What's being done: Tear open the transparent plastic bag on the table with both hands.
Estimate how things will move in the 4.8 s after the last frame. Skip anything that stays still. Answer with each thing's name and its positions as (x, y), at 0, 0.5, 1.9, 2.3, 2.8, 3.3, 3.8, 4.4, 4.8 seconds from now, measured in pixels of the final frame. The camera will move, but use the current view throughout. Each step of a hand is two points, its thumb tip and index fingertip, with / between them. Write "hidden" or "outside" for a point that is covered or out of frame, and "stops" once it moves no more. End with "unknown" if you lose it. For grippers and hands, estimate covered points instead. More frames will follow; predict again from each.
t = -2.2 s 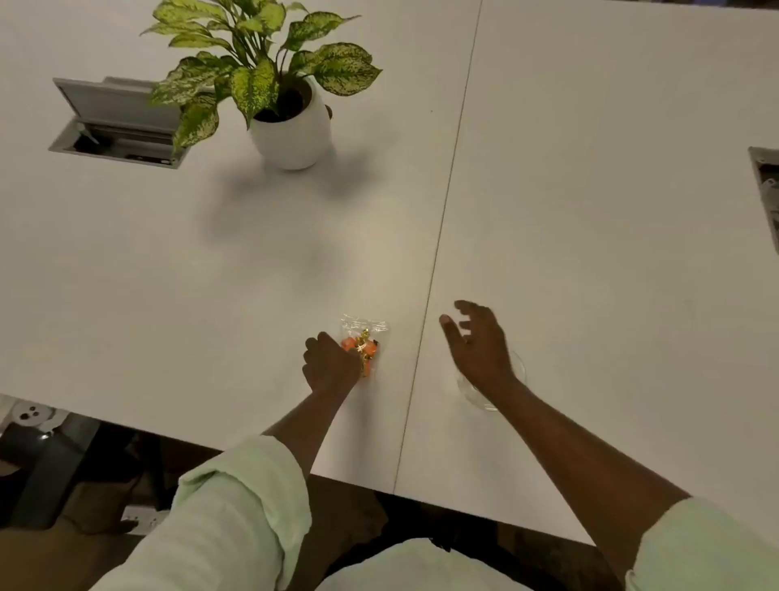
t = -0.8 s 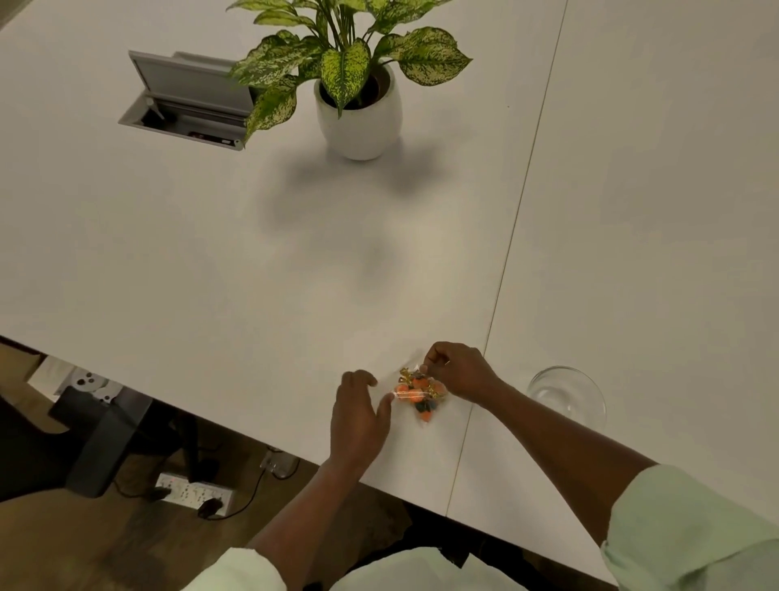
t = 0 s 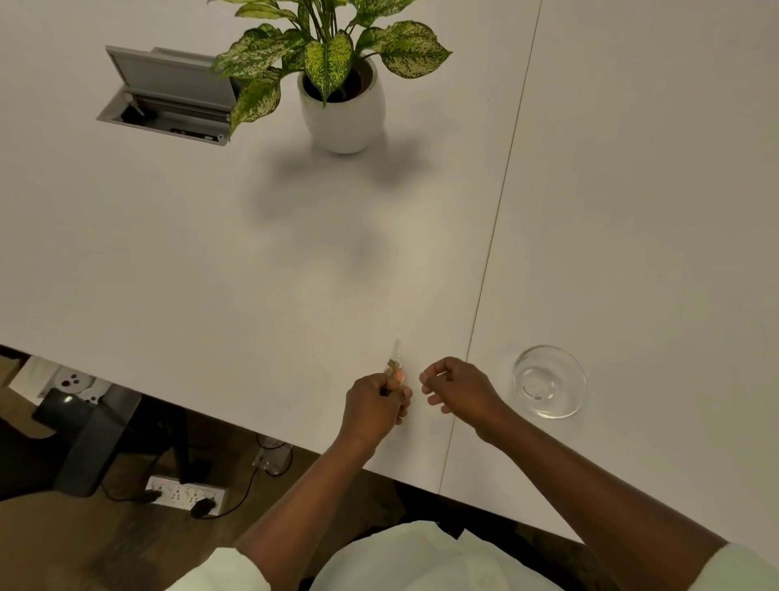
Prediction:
transparent plastic bag: (397, 375) (408, 382) (407, 395) (406, 397) (407, 396) (408, 394) stops
orange and dark wrapped candies: (397, 377) (406, 381) (404, 393) stops
left hand: (402, 386)/(406, 394) (407, 399)/(410, 406) (418, 412)/(406, 420) (407, 416)/(408, 421) (408, 410)/(405, 421) (411, 409)/(410, 419) (411, 412)/(406, 422) (410, 413)/(408, 422) (411, 409)/(410, 416)
right hand: (422, 373)/(425, 377) (423, 394)/(419, 394) (418, 402)/(419, 408) (423, 404)/(422, 408) (421, 402)/(422, 407) (423, 400)/(423, 405) (419, 412)/(421, 422) (422, 413)/(424, 421) (423, 408)/(426, 415)

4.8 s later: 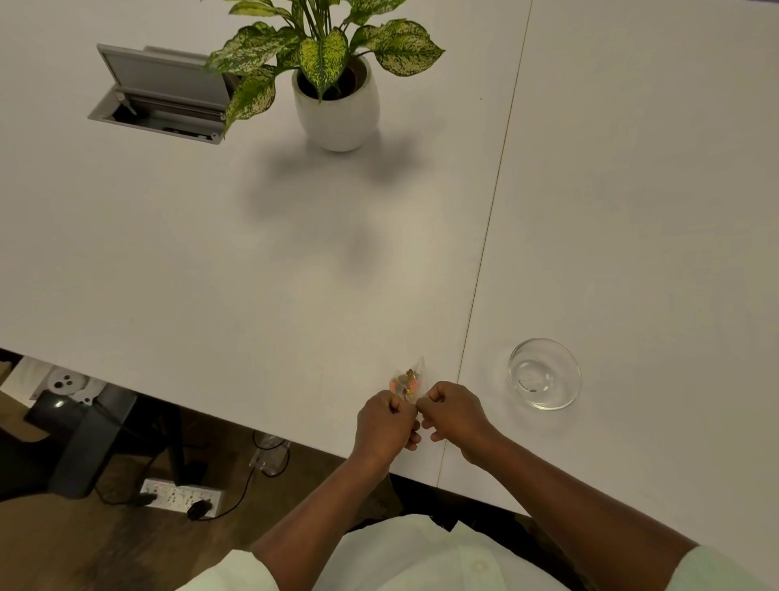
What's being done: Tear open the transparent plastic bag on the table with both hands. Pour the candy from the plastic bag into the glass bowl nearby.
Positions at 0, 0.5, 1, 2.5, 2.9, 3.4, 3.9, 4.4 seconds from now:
transparent plastic bag: (409, 385) (414, 382) (414, 381) (417, 392) (424, 390) (434, 386) (493, 386) (529, 387)
orange and dark wrapped candies: (407, 385) (411, 382) (411, 382) (415, 395) (423, 389) (424, 394) (485, 390) (523, 387)
left hand: (409, 402)/(409, 409) (411, 398)/(409, 404) (416, 390)/(411, 400) (401, 375)/(396, 381) (422, 365)/(405, 384) (412, 370)/(432, 389) (466, 364)/(474, 380) (496, 362)/(494, 377)
right hand: (421, 401)/(424, 408) (422, 397)/(426, 406) (427, 386)/(425, 387) (427, 373)/(438, 362) (406, 414)/(415, 400) (449, 388)/(437, 402) (533, 388)/(514, 398) (564, 389)/(552, 399)

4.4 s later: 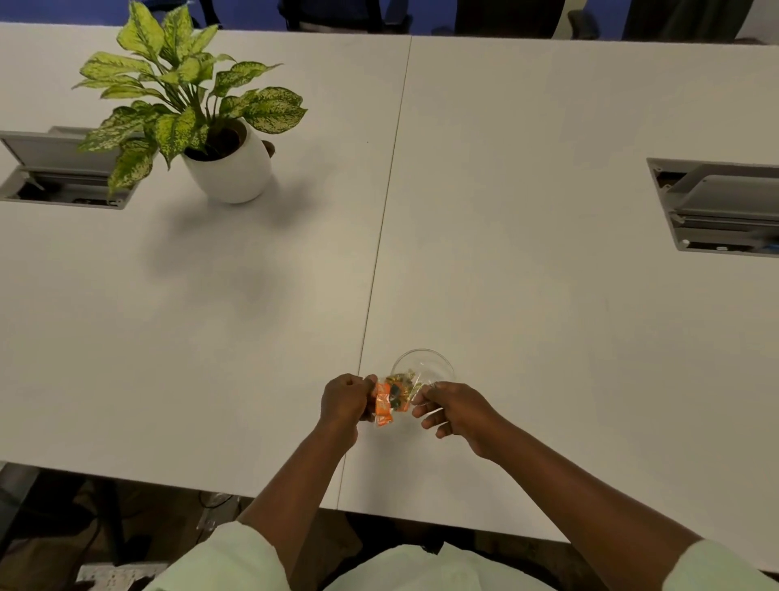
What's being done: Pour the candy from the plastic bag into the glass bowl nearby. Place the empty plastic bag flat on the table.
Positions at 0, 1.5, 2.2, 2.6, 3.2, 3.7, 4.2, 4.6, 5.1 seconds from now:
transparent plastic bag: (398, 396) (404, 392) (406, 389) (404, 389) (404, 390) (381, 395) (321, 409) (292, 411) (292, 410)
orange and dark wrapped candies: (393, 397) (400, 389) (417, 382) (420, 381) stops
left hand: (371, 378)/(368, 392) (372, 370)/(372, 383) (388, 372)/(379, 378) (379, 375)/(375, 376) (382, 362)/(379, 376) (342, 392)/(346, 395) (279, 427)/(284, 434) (249, 439)/(257, 448) (255, 438)/(247, 443)
right hand: (425, 393)/(414, 404) (433, 386)/(423, 399) (433, 386)/(423, 399) (430, 388)/(425, 402) (436, 393)/(427, 402) (422, 398)/(416, 380) (356, 385)/(350, 387) (325, 378)/(315, 384) (313, 376)/(320, 366)

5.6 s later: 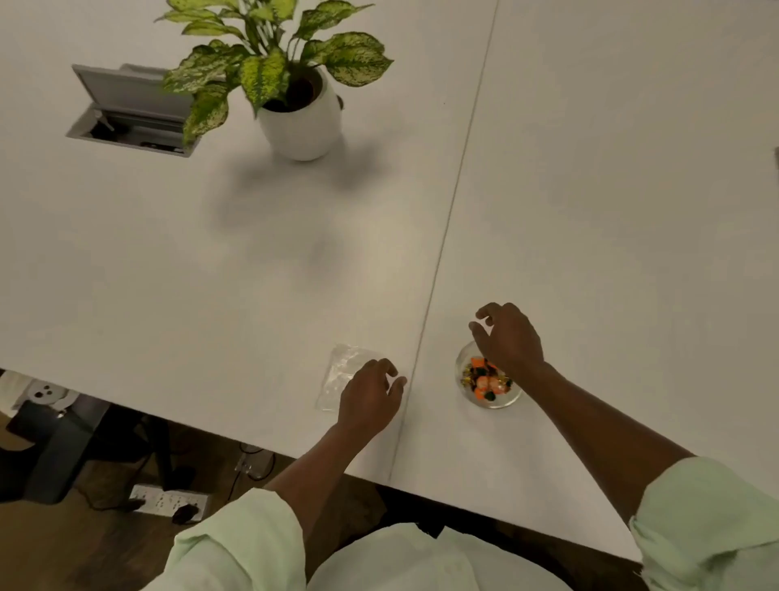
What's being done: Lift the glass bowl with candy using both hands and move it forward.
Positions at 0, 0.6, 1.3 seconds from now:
orange and dark wrapped candies: (487, 379) (490, 376) (537, 250)
clear glass bowl: (491, 375) (493, 373) (541, 242)
left hand: (401, 375)/(393, 374) (469, 375)/(458, 383) (515, 243)/(508, 252)
right hand: (473, 323)/(479, 318) (521, 380)/(518, 383) (566, 251)/(561, 252)

